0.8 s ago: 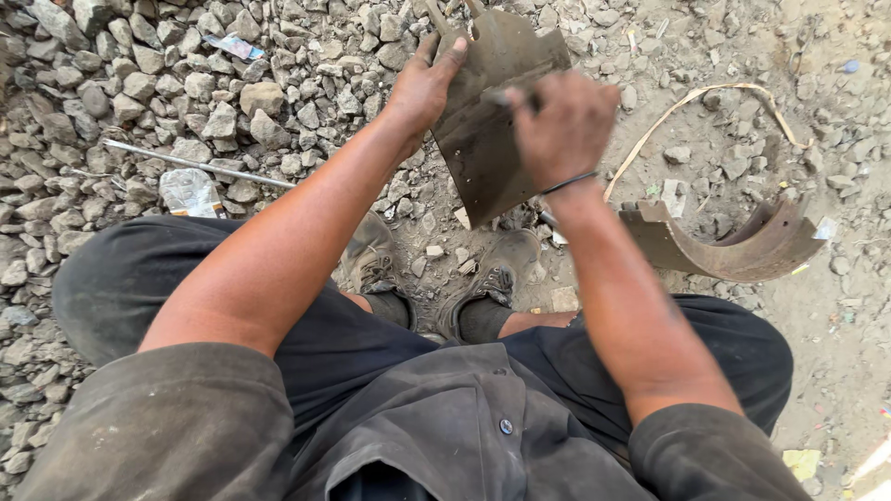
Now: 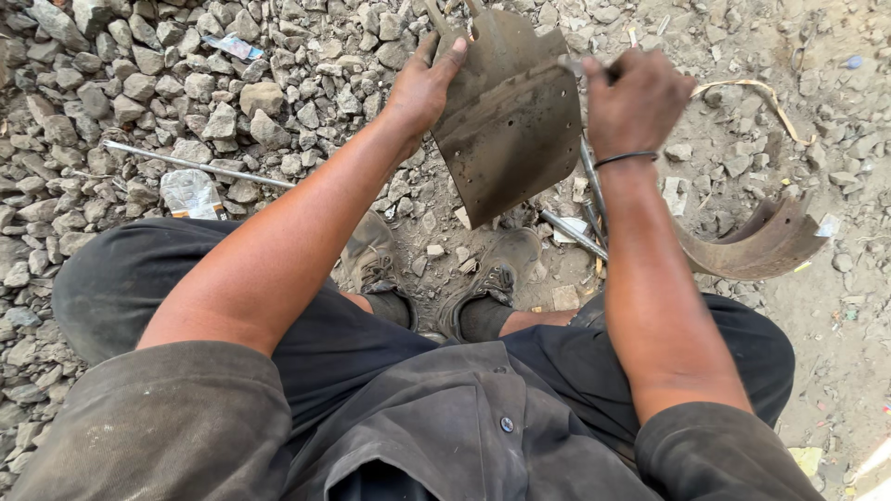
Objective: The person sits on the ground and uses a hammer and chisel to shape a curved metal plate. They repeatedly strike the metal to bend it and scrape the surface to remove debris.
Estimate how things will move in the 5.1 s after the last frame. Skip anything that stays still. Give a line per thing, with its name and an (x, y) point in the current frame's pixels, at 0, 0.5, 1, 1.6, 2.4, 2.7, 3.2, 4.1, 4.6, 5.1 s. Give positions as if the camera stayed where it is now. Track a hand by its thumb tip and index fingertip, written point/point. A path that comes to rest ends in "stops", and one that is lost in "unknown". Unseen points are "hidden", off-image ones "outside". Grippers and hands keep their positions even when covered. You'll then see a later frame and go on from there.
curved metal brake shoe plate with holes: (505, 118) (505, 119) (498, 118) (507, 118) (511, 119) (502, 118) (508, 119) (508, 120) (495, 118) (503, 97)
flat metal chisel: (576, 65) (573, 70) (504, 94) (573, 68) (575, 63) (510, 90) (559, 66) (564, 70) (502, 105) (467, 134)
right hand: (571, 65)/(600, 93) (559, 65)/(589, 92) (531, 76)/(564, 98) (551, 67)/(582, 91) (556, 64)/(589, 91) (532, 75)/(567, 98) (556, 62)/(587, 88) (543, 69)/(571, 90) (500, 97)/(527, 110) (478, 111)/(505, 117)

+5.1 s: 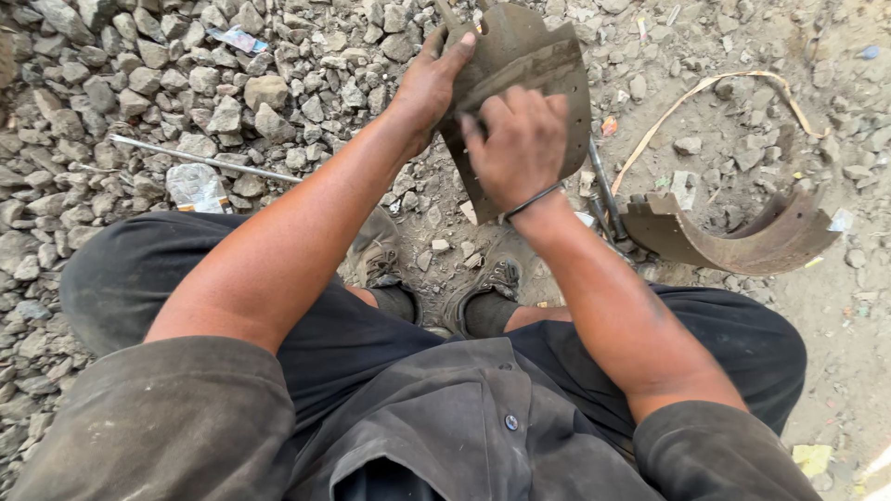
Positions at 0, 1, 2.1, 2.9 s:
curved metal brake shoe plate with holes: (510, 89) (513, 116) (495, 106) (511, 116)
flat metal chisel: (473, 127) (547, 66) (491, 101) (522, 78)
left hand: (470, 40)/(455, 24) (443, 23)/(433, 30) (440, 22)/(441, 25) (450, 29)/(442, 33)
right hand: (484, 103)/(512, 110) (526, 69)/(559, 91) (502, 90)/(525, 98) (544, 66)/(577, 92)

